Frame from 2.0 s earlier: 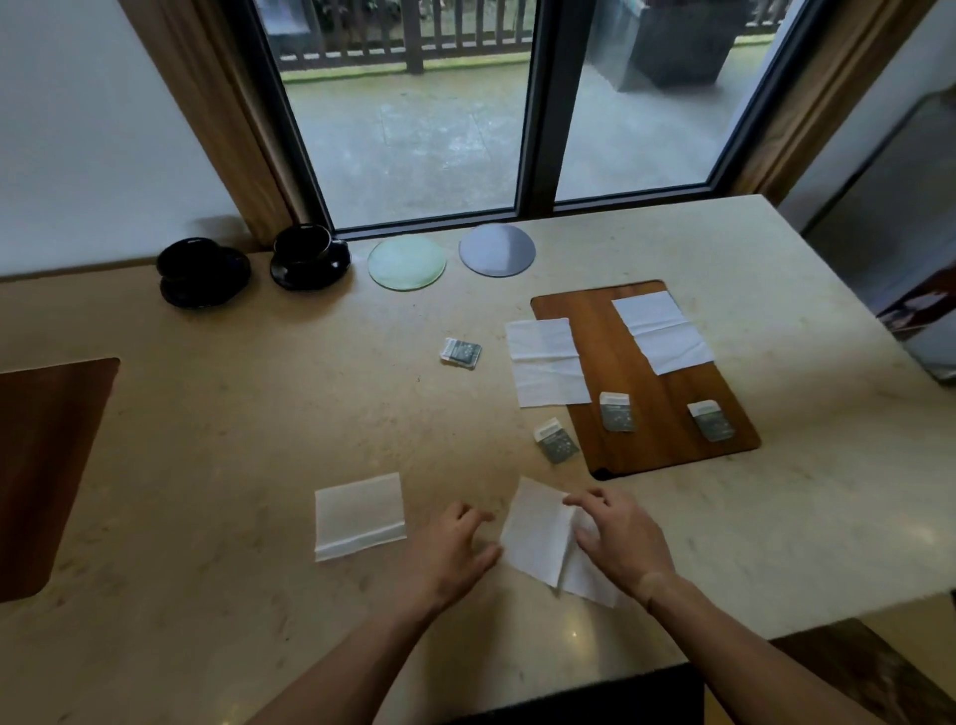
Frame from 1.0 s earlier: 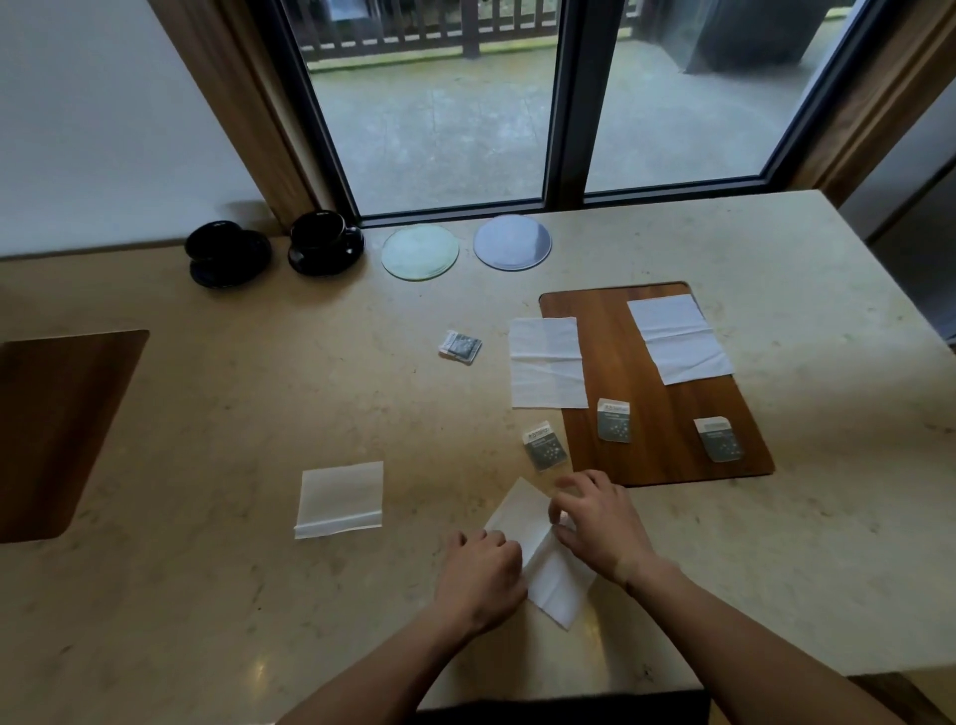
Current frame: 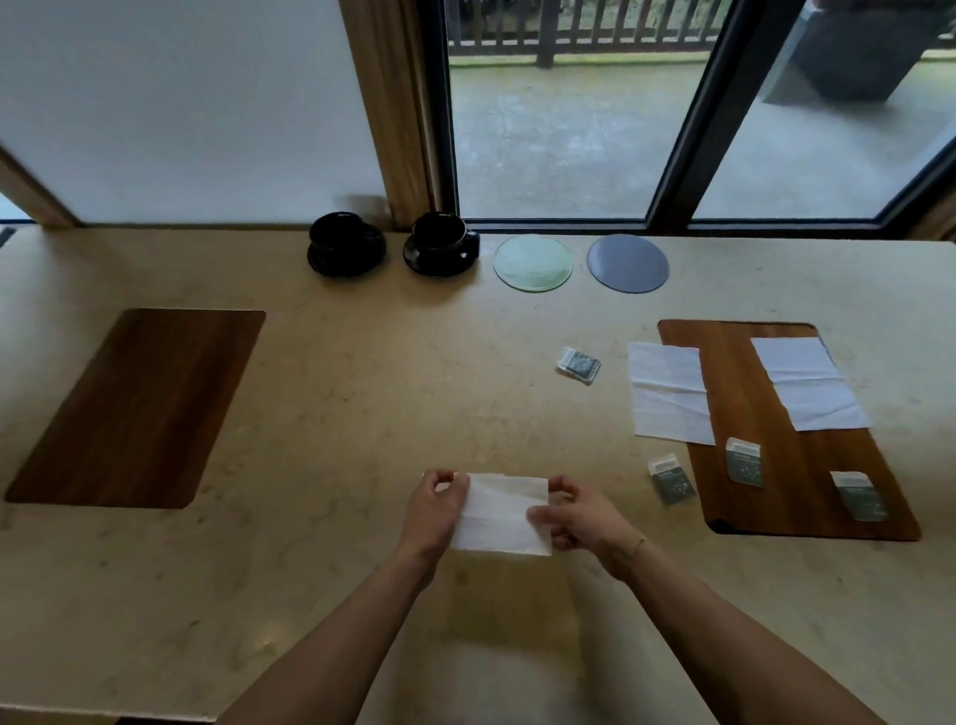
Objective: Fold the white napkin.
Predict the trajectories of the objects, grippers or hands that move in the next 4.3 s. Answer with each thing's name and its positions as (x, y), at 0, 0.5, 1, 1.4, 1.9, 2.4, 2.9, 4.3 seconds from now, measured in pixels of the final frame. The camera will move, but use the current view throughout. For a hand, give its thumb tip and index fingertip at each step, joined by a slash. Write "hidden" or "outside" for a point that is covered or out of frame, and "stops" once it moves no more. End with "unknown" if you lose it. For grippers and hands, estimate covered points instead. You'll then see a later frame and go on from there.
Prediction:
white napkin: (502, 514) (461, 507) (459, 505) (460, 505) (460, 502) (459, 501) (453, 491) (453, 491)
left hand: (462, 474)/(462, 479) (427, 492)/(426, 494) (426, 491)/(423, 493) (428, 490)/(423, 483) (429, 487)/(425, 479) (429, 489)/(418, 471) (438, 515)/(439, 483) (583, 448)/(575, 429)
right hand: (527, 513)/(533, 495) (488, 505)/(499, 483) (485, 498)/(495, 475) (488, 498)/(496, 472) (488, 495)/(497, 465) (487, 494)/(501, 458) (484, 506)/(479, 473) (674, 458)/(671, 428)

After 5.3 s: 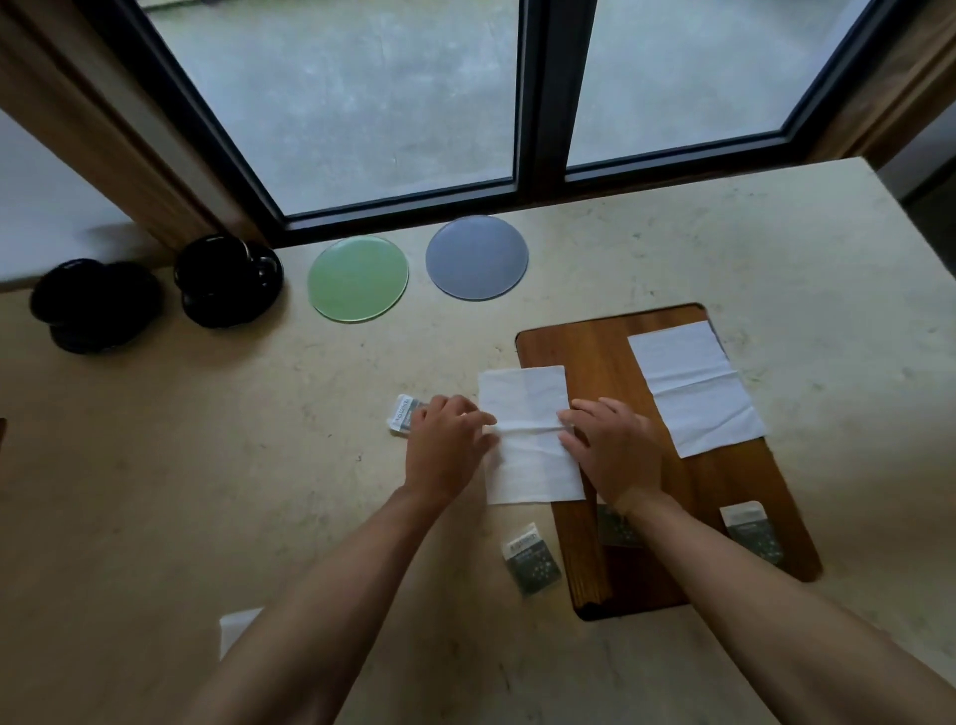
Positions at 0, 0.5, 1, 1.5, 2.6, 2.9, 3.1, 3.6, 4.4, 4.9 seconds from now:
white napkin: (529, 433) (530, 436) (530, 456) (511, 520) (258, 651) (264, 656) stops
left hand: (493, 431)/(490, 418) (491, 426)/(490, 421) (491, 429)/(495, 436) (459, 483)/(469, 489) (205, 659)/(215, 646) (207, 660)/(215, 645) (210, 656)/(217, 637) (217, 655)/(218, 633) (226, 649)/(215, 623) (220, 653)/(213, 620)
right hand: (562, 432)/(566, 418) (564, 430)/(570, 426) (566, 434)/(572, 431) (533, 509)/(527, 499) (270, 643)/(289, 612) (283, 649)/(300, 618) (297, 649)/(312, 617) (296, 644)/(308, 612) (294, 651)/(314, 623) (294, 652)/(317, 621)

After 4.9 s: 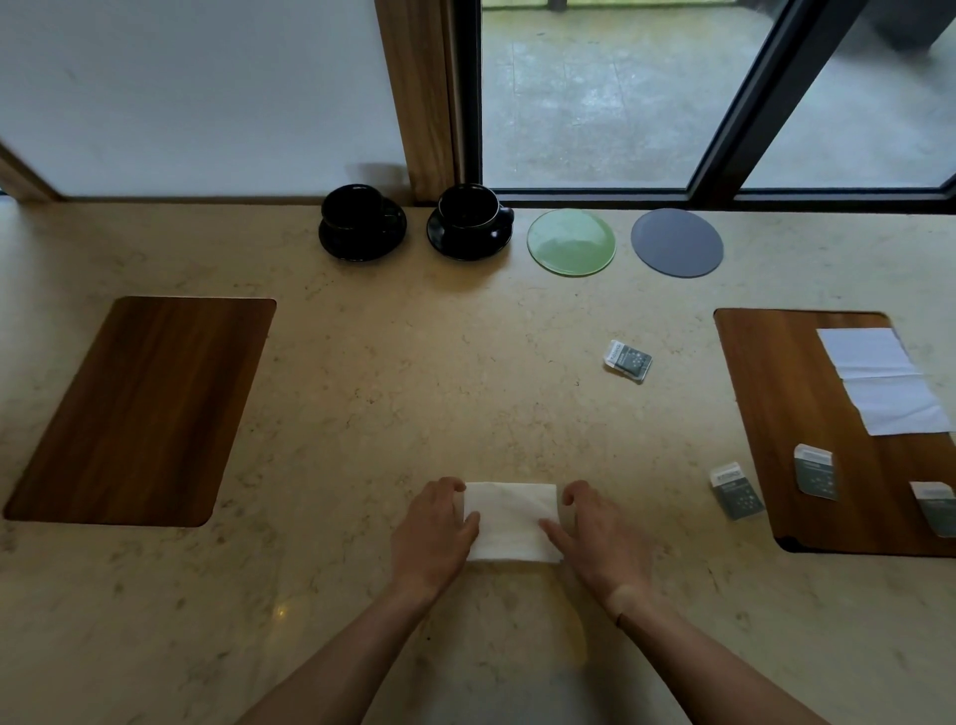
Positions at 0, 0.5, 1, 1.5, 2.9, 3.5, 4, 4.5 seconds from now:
white napkin: (881, 380) (881, 380) (881, 380) (881, 380) (881, 380) (883, 380) (887, 382) outside
left hand: (478, 506)/(465, 482) (490, 550)/(493, 514) (483, 540)/(484, 491) (551, 522)/(546, 474) (864, 395)/(850, 374) (866, 368)/(847, 367) (865, 364)/(850, 370) (948, 385)/(942, 384)
right hand: (544, 517)/(559, 498) (536, 546)/(530, 515) (540, 541)/(538, 488) (643, 534)/(649, 479) outside/(950, 383) (919, 384)/(913, 376) (921, 376)/(922, 377) outside

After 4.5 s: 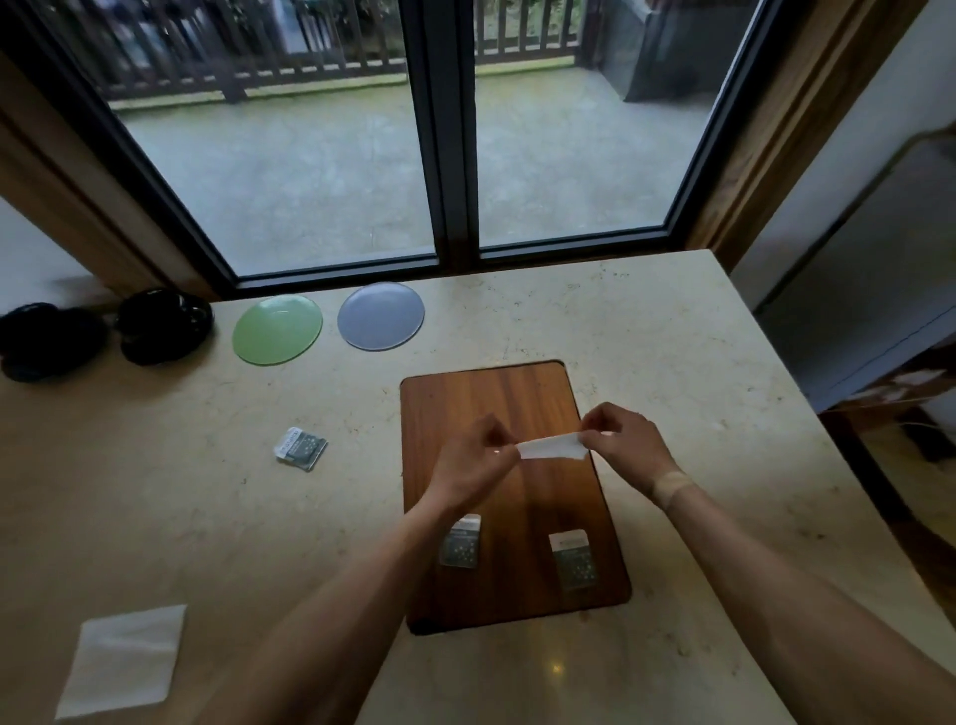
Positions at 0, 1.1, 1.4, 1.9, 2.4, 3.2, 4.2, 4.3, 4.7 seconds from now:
white napkin: (551, 447) (375, 595) (207, 626) (60, 665) (100, 671) (110, 665) (127, 660) stops
left hand: (518, 445)/(513, 445) (321, 579)/(335, 571) (152, 602)/(165, 610) (10, 645)/(26, 639) (44, 663)/(52, 662) (62, 657)/(62, 657) (95, 697)/(125, 635) (94, 698)/(119, 635) (95, 708)/(121, 639)
right hand: (579, 432)/(579, 432) (388, 570)/(389, 553) (235, 601)/(251, 593) (92, 643)/(105, 638) (142, 651)/(159, 630) (147, 648)/(174, 605) (131, 691)/(165, 624) (137, 689)/(173, 623) (112, 697)/(166, 616)

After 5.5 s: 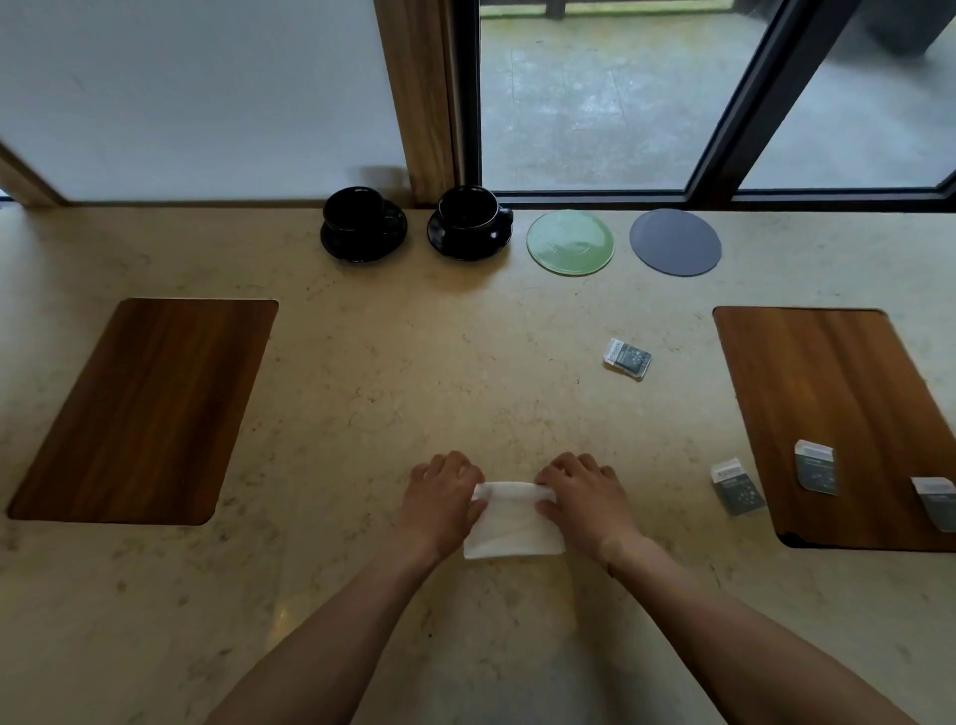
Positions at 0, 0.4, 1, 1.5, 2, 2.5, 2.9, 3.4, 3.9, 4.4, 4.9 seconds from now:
white napkin: (512, 520) (511, 522) (526, 490) (568, 436) (599, 371) (593, 280) (578, 243) stops
left hand: (482, 491)/(478, 473) (485, 489)/(479, 479) (500, 459)/(500, 465) (528, 390)/(533, 416) (560, 324)/(566, 342) (559, 272)/(566, 285) (547, 233)/(550, 248) (546, 223)/(546, 237) (542, 227)/(540, 237) (543, 231)/(534, 226) (566, 246)/(563, 234)
right hand: (540, 495)/(537, 476) (538, 497)/(528, 479) (551, 454)/(549, 460) (602, 391)/(595, 420) (642, 329)/(624, 346) (633, 252)/(626, 273) (611, 240)/(611, 238) (608, 224)/(606, 228) (604, 226)/(604, 231) (601, 232)/(609, 224) (583, 249)/(584, 229)

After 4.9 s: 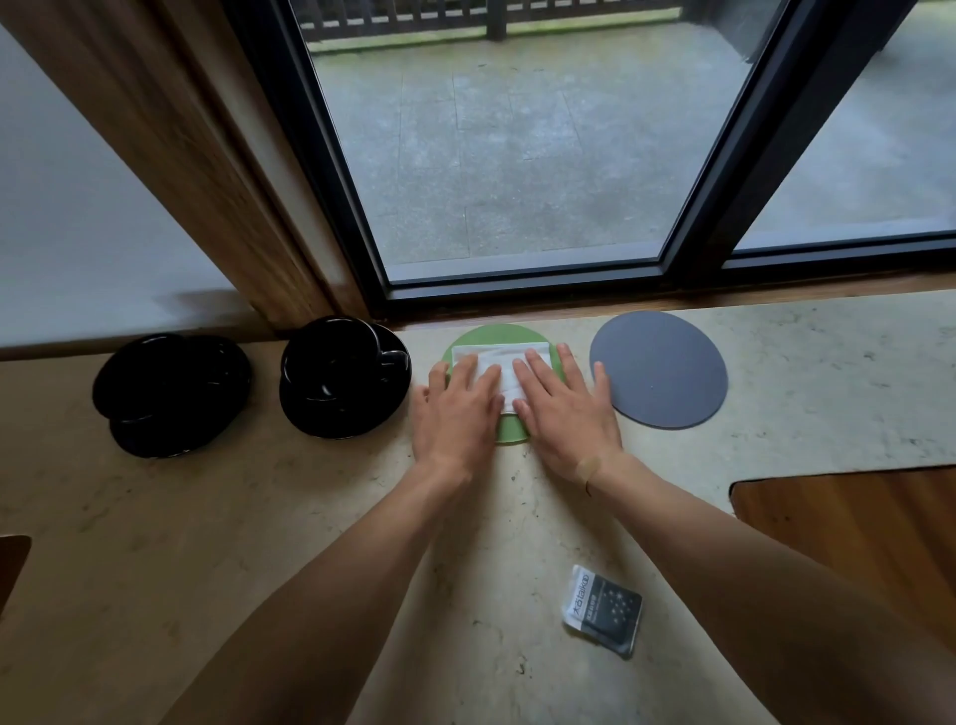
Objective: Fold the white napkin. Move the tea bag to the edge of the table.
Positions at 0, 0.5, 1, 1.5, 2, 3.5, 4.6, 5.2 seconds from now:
tea bag: outside outside outside outside outside outside (610, 599) (600, 608)
left hand: (495, 392)/(491, 367) (480, 491)/(470, 448) outside outside outside outside (617, 599)/(588, 588) (611, 608)/(554, 579)
right hand: (520, 395)/(522, 356) (587, 485)/(588, 433) outside outside outside outside outside outside

